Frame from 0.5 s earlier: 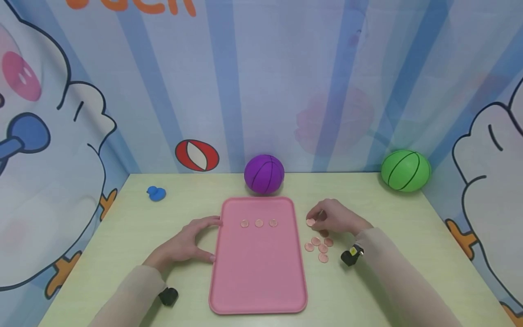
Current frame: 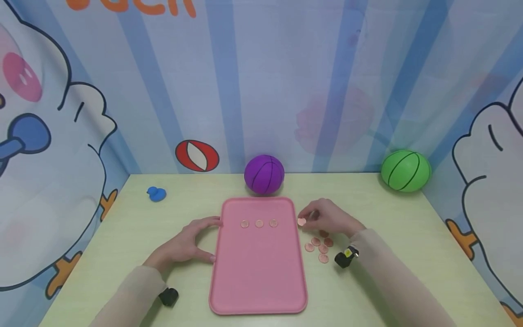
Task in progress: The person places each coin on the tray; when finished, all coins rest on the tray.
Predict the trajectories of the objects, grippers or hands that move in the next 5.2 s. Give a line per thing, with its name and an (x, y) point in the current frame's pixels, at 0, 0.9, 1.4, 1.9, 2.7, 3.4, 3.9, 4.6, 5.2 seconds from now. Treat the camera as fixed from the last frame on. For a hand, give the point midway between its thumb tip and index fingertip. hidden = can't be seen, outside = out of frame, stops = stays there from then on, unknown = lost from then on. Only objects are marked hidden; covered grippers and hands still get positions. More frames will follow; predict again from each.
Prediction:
small copper coin: (302, 222) (269, 227) (254, 233) (249, 236) (245, 237) stops
right hand: (297, 218) (267, 222) (254, 227) (248, 231) (246, 230) (245, 230) (246, 229) (278, 217) (307, 220)

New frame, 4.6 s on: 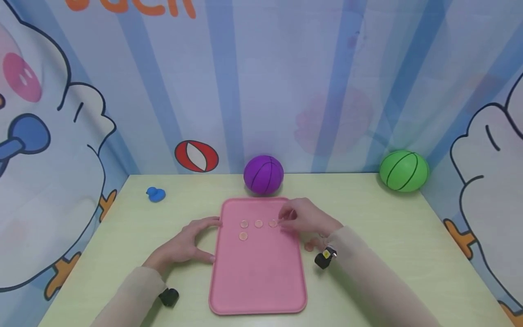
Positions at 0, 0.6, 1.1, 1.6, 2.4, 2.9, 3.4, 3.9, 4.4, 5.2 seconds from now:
right hand: (277, 217) (306, 220) (314, 225) (316, 227) (315, 225) stops

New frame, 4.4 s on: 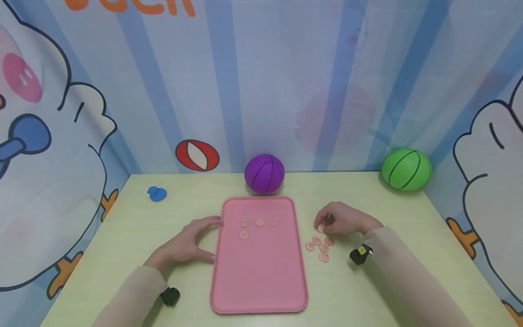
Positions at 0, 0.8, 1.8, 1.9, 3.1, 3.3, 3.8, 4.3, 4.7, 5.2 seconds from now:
small copper coin: (321, 228) (322, 226) (315, 222) (310, 222) (269, 227) (268, 230) (266, 233) (263, 236) stops
right hand: (315, 224) (315, 222) (309, 218) (304, 218) (266, 223) (265, 225) (263, 228) stops

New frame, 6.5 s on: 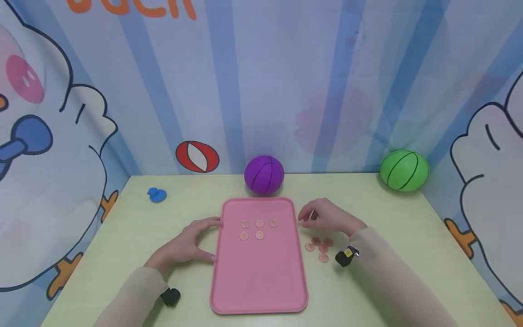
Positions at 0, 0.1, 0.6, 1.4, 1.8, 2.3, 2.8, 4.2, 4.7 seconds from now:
right hand: (297, 218) (302, 222) (308, 233) stops

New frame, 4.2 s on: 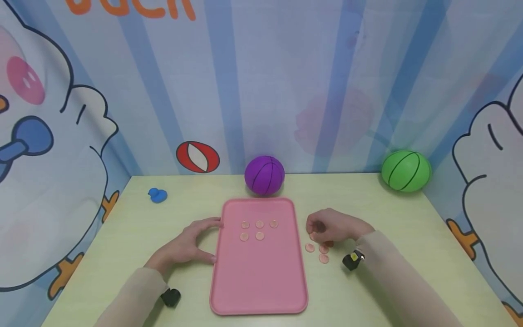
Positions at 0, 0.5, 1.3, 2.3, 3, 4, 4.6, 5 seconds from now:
small copper coin: (313, 236) (314, 235) (315, 235) (311, 232) (296, 227) (279, 235) stops
right hand: (309, 232) (310, 231) (308, 230) (305, 227) (291, 223) (276, 230) stops

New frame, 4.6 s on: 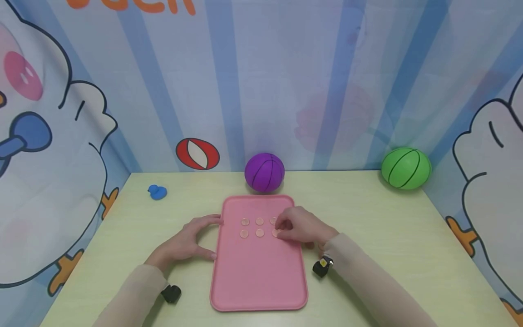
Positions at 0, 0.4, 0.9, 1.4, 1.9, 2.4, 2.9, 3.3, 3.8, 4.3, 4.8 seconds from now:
right hand: (275, 227) (275, 227) (274, 227) (279, 223) (303, 221) (322, 227) (325, 232) stops

